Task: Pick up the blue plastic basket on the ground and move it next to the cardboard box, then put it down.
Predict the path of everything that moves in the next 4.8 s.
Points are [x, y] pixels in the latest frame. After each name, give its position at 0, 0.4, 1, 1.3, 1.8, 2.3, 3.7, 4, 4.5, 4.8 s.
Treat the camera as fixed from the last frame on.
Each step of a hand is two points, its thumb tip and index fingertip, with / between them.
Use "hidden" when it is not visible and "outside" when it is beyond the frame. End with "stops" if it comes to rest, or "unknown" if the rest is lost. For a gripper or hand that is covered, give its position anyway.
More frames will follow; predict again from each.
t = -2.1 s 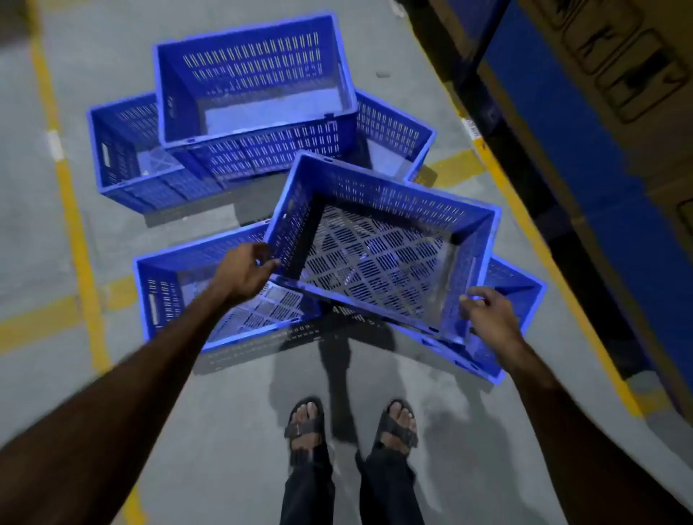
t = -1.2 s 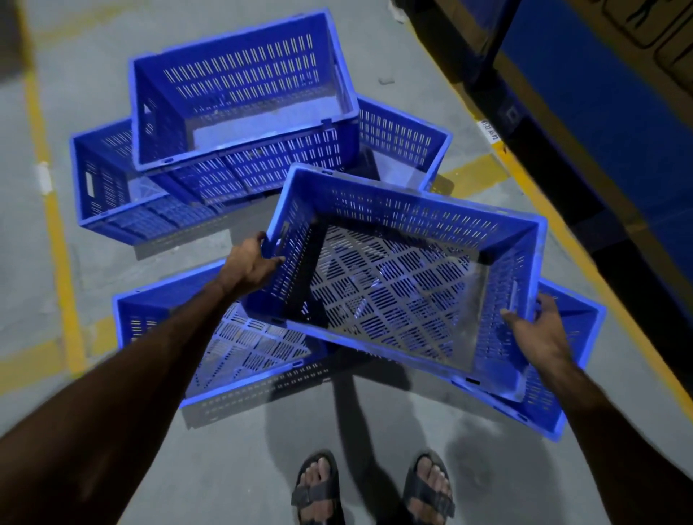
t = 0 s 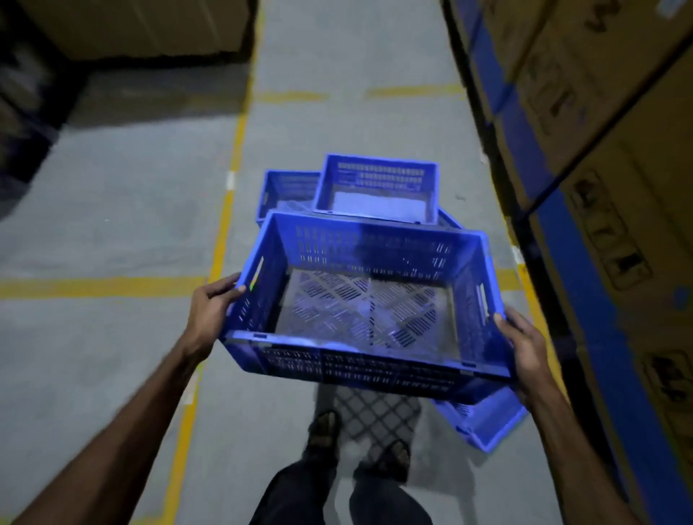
blue plastic basket with dusty bottom: [368, 305] [255, 357] outside outside outside outside outside outside outside outside
left hand: [243, 295]/[248, 277] [55, 396]/[77, 370] outside outside outside outside outside outside outside outside
right hand: [492, 318]/[492, 304] [425, 289]/[412, 273] [123, 268]/[147, 248] outside outside outside outside outside outside outside

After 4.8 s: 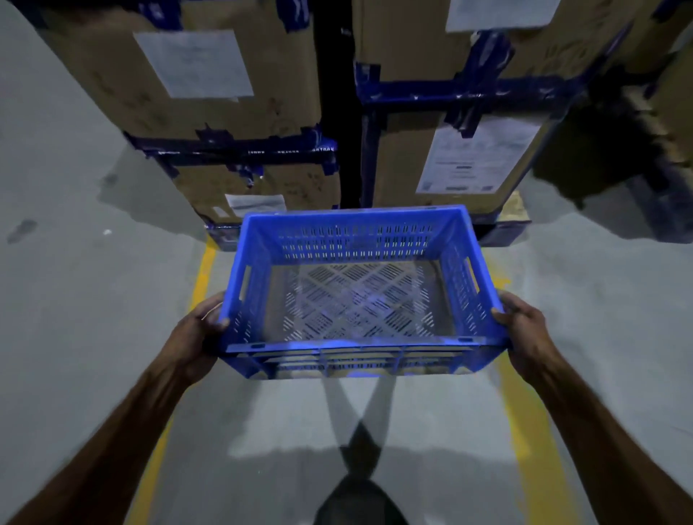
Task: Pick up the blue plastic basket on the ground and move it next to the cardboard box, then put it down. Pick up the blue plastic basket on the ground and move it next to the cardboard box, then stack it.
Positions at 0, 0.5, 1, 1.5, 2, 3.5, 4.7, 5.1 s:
left hand: [228, 332]/[236, 298] [253, 333]/[254, 307] [259, 332]/[261, 308] [259, 329]/[260, 306] [259, 326]/[257, 299] [227, 436]/[211, 360] unknown
right hand: [489, 319]/[479, 302] [460, 326]/[455, 312] [451, 329]/[449, 315] [453, 325]/[451, 312] [452, 323]/[453, 301] [490, 383]/[510, 336] unknown

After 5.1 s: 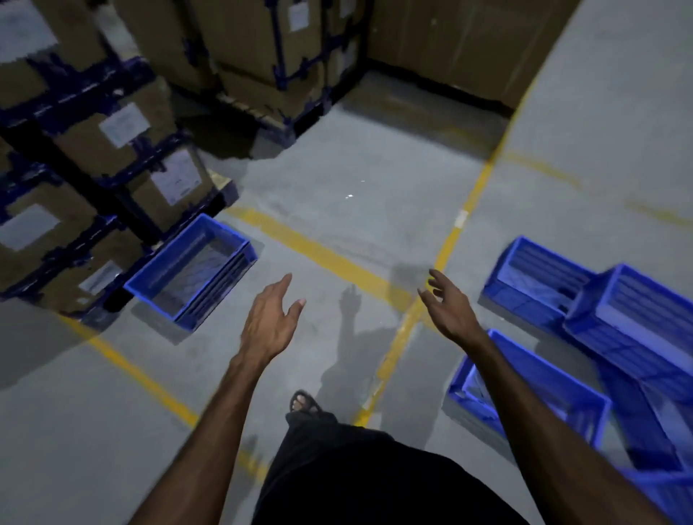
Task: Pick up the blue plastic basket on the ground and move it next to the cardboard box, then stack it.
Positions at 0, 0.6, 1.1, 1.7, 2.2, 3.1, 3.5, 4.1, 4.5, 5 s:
blue slotted plastic basket: [531, 398] [531, 398] [531, 398] [531, 398] [531, 398] [531, 398] [531, 398] [519, 396] stops
left hand: [300, 298]/[286, 274] [549, 424]/[544, 383] outside outside outside/[686, 397] [592, 416]/[568, 392] [541, 402]/[528, 384] [483, 381]/[478, 369] [486, 375]/[481, 362] [488, 379]/[490, 368]
right hand: [420, 288]/[431, 272] outside outside outside outside outside [658, 455]/[657, 449] [594, 436]/[600, 430] [586, 436]/[595, 428] [587, 438]/[592, 435]

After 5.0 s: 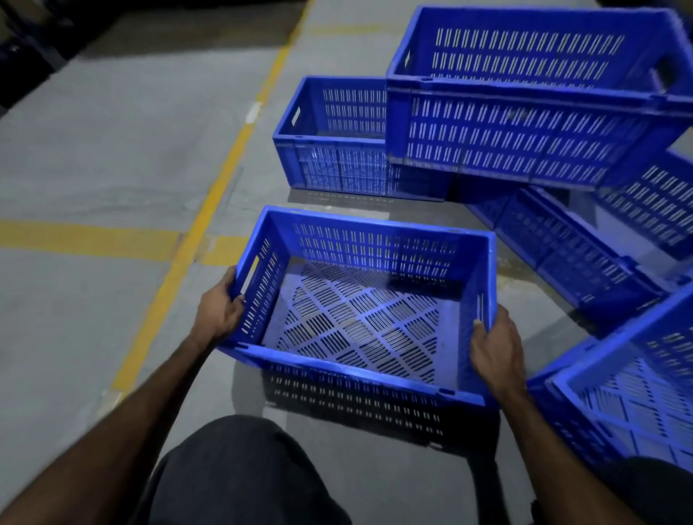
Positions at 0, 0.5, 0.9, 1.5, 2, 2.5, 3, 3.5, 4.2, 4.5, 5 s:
blue slotted plastic basket: [361, 308] [361, 309] [337, 289] hidden hidden hidden hidden hidden hidden hidden hidden
left hand: [245, 293]/[249, 272] [226, 288]/[234, 264] [29, 272]/[73, 234] unknown
right hand: [478, 321]/[488, 311] [501, 280]/[498, 265] [646, 197]/[616, 169] unknown

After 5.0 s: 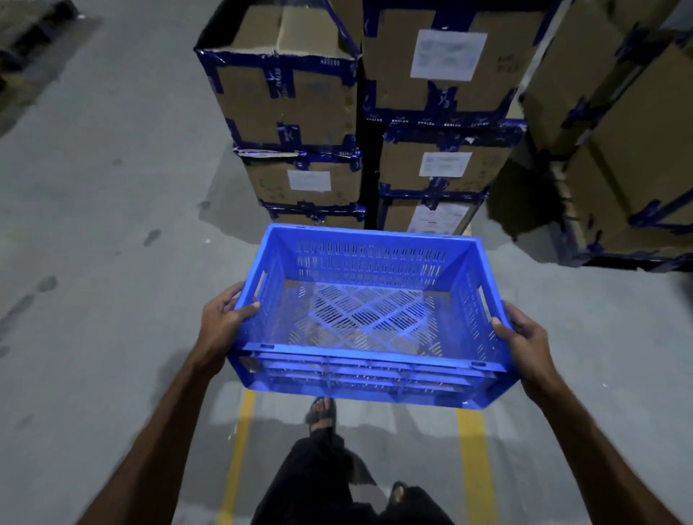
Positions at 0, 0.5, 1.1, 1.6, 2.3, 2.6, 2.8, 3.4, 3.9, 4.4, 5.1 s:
blue slotted plastic basket: [371, 316] [359, 272] [363, 275] [362, 282] [363, 286] [364, 286] [365, 286] [373, 289] stops
left hand: [259, 308]/[257, 285] [278, 264]/[276, 251] [305, 269]/[304, 260] [308, 267]/[305, 258] [327, 296]/[321, 291] [326, 295]/[323, 290] [327, 295]/[325, 291] [343, 300]/[343, 296] [343, 301]/[344, 298] [342, 301]/[347, 301] [343, 300]/[343, 297]
right hand: [491, 325]/[484, 302] [449, 287]/[444, 267] [426, 285]/[421, 274] [420, 289]/[417, 280] [393, 308]/[395, 300] [393, 306]/[393, 303] [395, 305]/[395, 303] [408, 301]/[408, 300] stops

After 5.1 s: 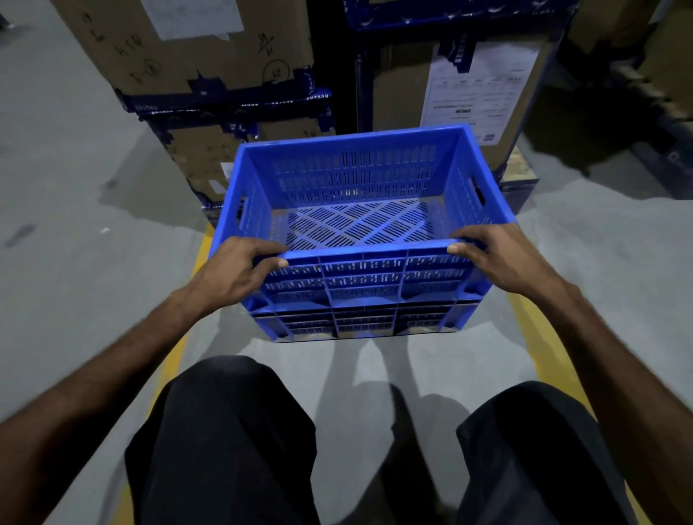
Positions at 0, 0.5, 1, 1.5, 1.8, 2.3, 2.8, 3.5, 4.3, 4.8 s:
blue slotted plastic basket: [360, 222] [360, 219] [360, 220] [358, 214] [358, 215] [356, 218] [356, 221] [359, 192] [348, 189] [348, 189]
left hand: [285, 254]/[290, 252] [266, 225]/[263, 224] [266, 220]/[234, 169] [264, 216]/[242, 156] [261, 220]/[241, 166] [270, 215]/[240, 169] [264, 208]/[241, 175] [261, 248]/[238, 212] unknown
right hand: [450, 242]/[451, 244] [474, 197]/[473, 194] [457, 202]/[482, 151] [462, 204]/[480, 153] [465, 202]/[484, 150] [457, 199]/[481, 151] [459, 186]/[476, 178] [475, 230]/[498, 215] unknown

